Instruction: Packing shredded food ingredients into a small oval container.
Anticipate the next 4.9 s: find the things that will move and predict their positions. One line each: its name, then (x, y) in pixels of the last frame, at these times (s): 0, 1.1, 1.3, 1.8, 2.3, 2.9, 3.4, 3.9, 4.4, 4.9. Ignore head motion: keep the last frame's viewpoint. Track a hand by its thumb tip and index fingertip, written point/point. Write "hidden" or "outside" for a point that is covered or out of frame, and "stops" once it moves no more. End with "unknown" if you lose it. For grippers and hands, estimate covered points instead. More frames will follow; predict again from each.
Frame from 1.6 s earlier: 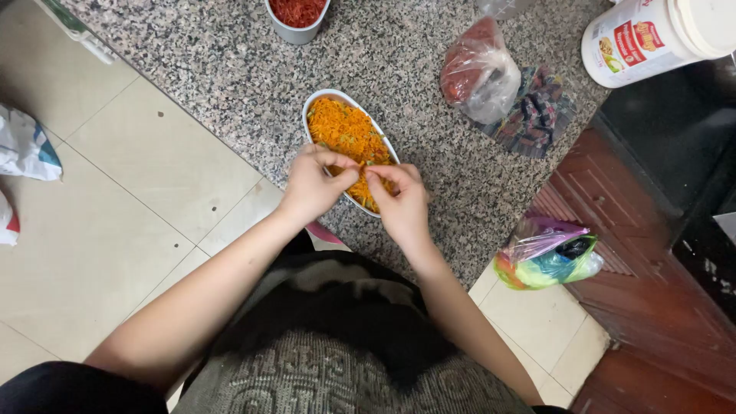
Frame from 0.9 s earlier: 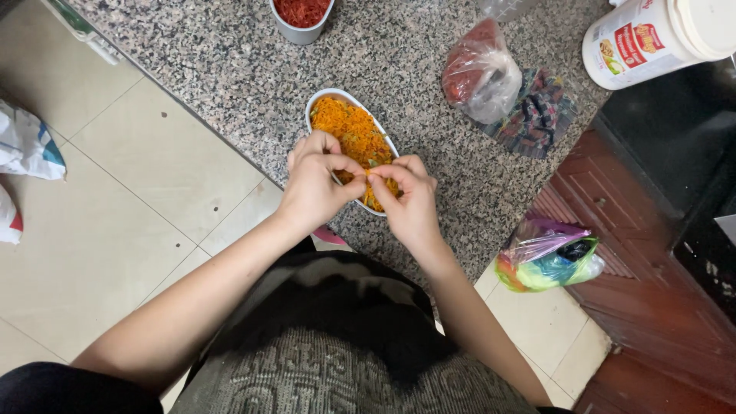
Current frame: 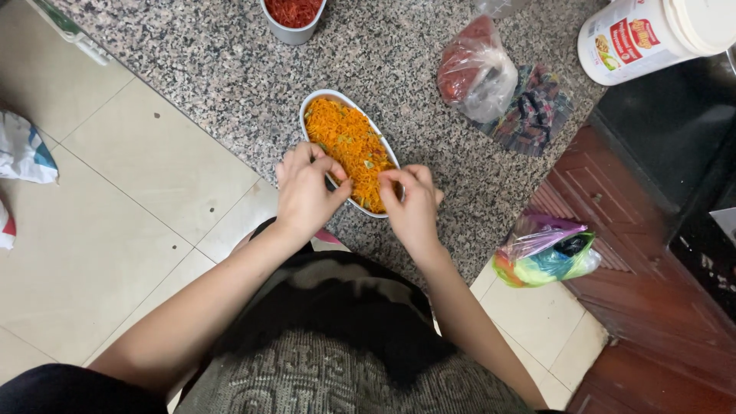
clump of orange shredded food: (365, 179) (365, 179) (365, 179) (372, 162) (374, 167) (377, 172) (381, 173) (391, 167) stops
left hand: (346, 187)/(340, 181) (331, 180)/(335, 169) (334, 177)/(338, 160) (349, 169)/(351, 154) (364, 168)/(361, 162) (368, 180)/(362, 170) (373, 183)/(370, 175) (363, 164)/(365, 164) (376, 177)/(371, 165) (378, 174)/(374, 168)
right hand: (383, 185)/(385, 176) (372, 187)/(361, 172) (382, 178)/(388, 168) (380, 164)/(384, 158) (379, 175)/(378, 165) (380, 175)/(384, 169) (385, 173)/(375, 174) (404, 161)/(398, 167) (406, 165)/(394, 162) (402, 166)/(392, 161)

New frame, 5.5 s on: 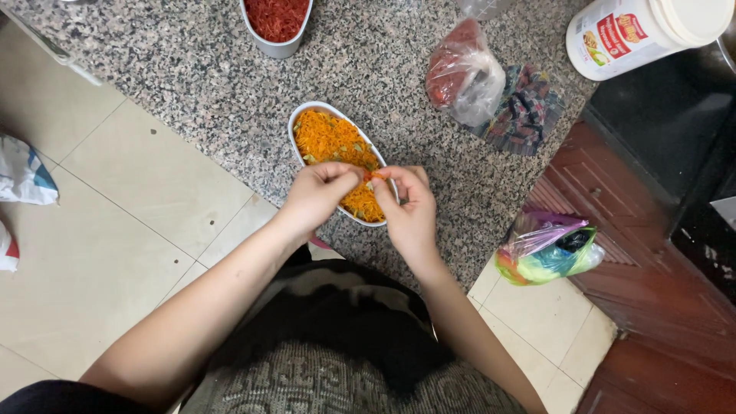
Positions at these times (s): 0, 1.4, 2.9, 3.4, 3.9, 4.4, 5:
clump of orange shredded food: (367, 177) (365, 187) (341, 155) (341, 155) (341, 162) (358, 167) (368, 171)
left hand: (356, 178)/(363, 177) (359, 199)/(359, 184) (322, 190)/(317, 173) (315, 182)/(313, 167) (330, 176)/(324, 166) (349, 173)/(349, 166) (362, 180)/(355, 171)
right hand: (377, 184)/(379, 176) (372, 197)/(377, 187) (355, 144)/(353, 129) (345, 137)/(343, 126) (350, 172)/(356, 164) (368, 177)/(366, 172) (372, 175)/(370, 170)

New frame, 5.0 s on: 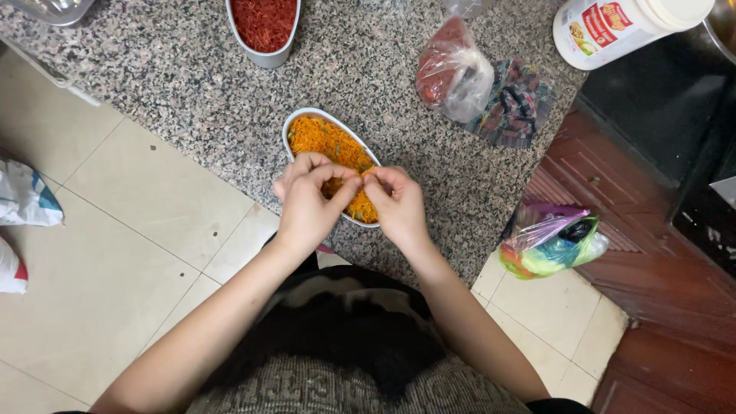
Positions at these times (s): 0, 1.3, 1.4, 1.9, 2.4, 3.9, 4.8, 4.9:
left hand: (358, 187)/(350, 178) (356, 186)/(351, 180) (357, 188)/(352, 182) (360, 193)/(352, 184) (356, 191)/(350, 184) (337, 201)/(331, 195) (357, 193)/(350, 183) (354, 191)/(348, 183)

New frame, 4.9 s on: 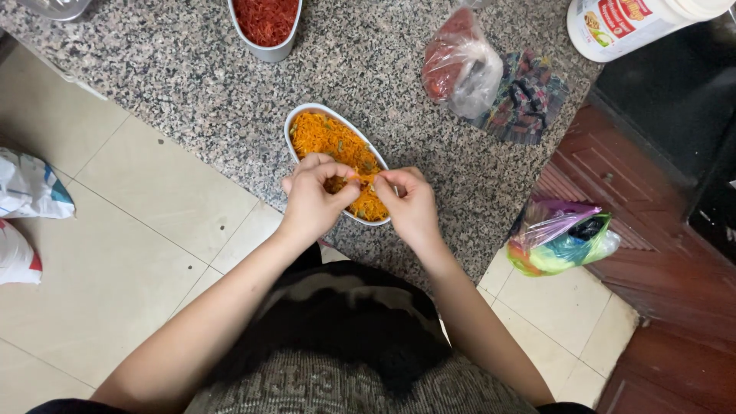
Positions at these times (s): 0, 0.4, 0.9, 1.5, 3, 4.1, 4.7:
clump of orange shredded food: (367, 179) (361, 180) (362, 182) (345, 174) (362, 174) (361, 176) (356, 174)
left hand: (355, 186)/(350, 178) (348, 183)/(344, 179) (349, 193)/(340, 189) (338, 189)/(330, 179) (353, 184)/(351, 178) (357, 184)/(353, 177) (351, 184)/(350, 179)
right hand: (378, 182)/(380, 178) (374, 190)/(383, 182) (378, 189)/(384, 175) (359, 168)/(361, 160) (374, 177)/(375, 173) (368, 183)/(366, 179) (367, 183)/(368, 174)

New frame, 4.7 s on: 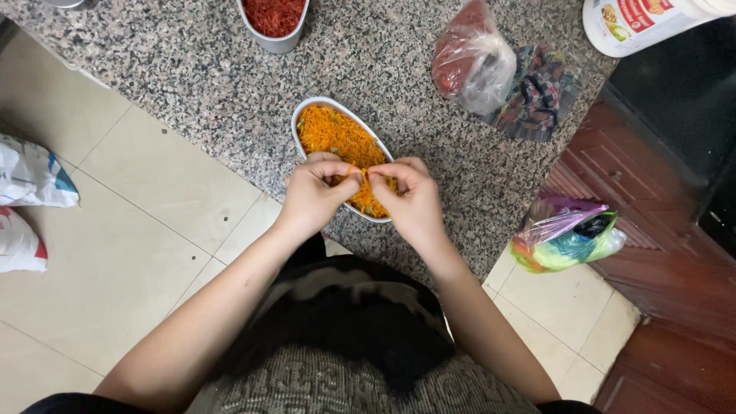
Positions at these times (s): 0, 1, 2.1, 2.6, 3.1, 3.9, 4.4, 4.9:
left hand: (357, 180)/(356, 175) (359, 182)/(356, 178) (338, 186)/(336, 174) (327, 157)/(317, 153) (347, 172)/(341, 166) (364, 183)/(358, 175) stops
right hand: (374, 181)/(375, 171) (386, 177)/(388, 171) (382, 186)/(385, 179) (370, 178)/(372, 167) (374, 177)/(375, 169) (376, 178)/(373, 174) (389, 170)/(381, 176) (373, 179)/(376, 172)

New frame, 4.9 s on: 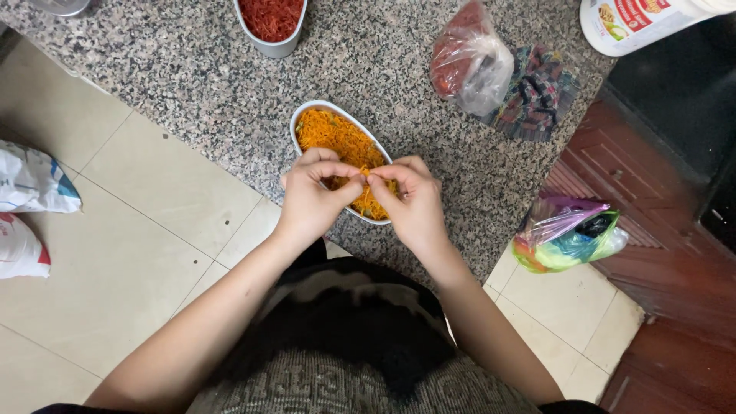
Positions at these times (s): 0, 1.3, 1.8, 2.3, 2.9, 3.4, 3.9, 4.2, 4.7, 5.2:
left hand: (360, 182)/(355, 174) (363, 184)/(356, 174) (365, 184)/(366, 177) (347, 181)/(344, 177) (339, 189)/(338, 180) (342, 190)/(344, 183) (363, 190)/(361, 186) (364, 188)/(364, 186) stops
right hand: (372, 180)/(375, 173) (374, 182)/(375, 175) (383, 179)/(374, 178) (389, 184)/(387, 182) (386, 190)/(392, 183) (376, 195)/(377, 183) (380, 188)/(384, 183) (380, 189)/(384, 180) (391, 183)/(390, 182) (377, 189)/(378, 184)

